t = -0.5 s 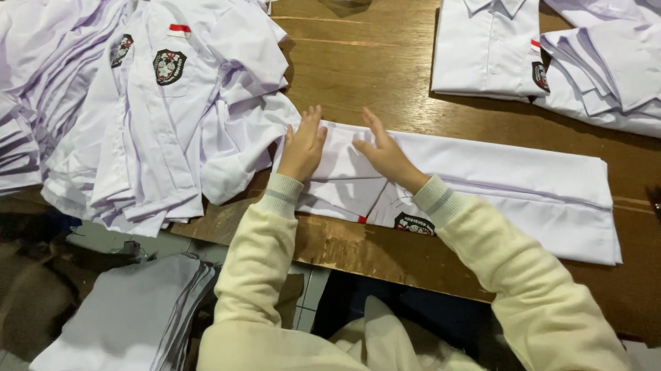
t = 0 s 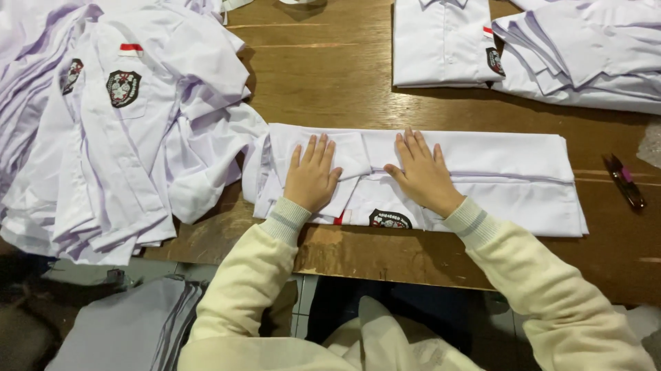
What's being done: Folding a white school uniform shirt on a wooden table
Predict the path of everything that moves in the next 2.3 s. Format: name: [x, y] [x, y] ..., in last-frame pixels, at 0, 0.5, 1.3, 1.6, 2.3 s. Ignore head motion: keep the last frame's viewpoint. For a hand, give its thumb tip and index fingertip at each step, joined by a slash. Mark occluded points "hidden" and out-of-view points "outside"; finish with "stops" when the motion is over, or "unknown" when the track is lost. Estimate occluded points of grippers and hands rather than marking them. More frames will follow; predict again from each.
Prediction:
left hand: [341, 169]/[333, 143] [341, 169]/[332, 142] [335, 159]/[331, 133] [409, 208]/[404, 166] [434, 241]/[428, 196]
right hand: [382, 164]/[396, 137] [473, 156]/[491, 136] [531, 159]/[559, 134] [551, 167]/[578, 163] [554, 167]/[584, 173]

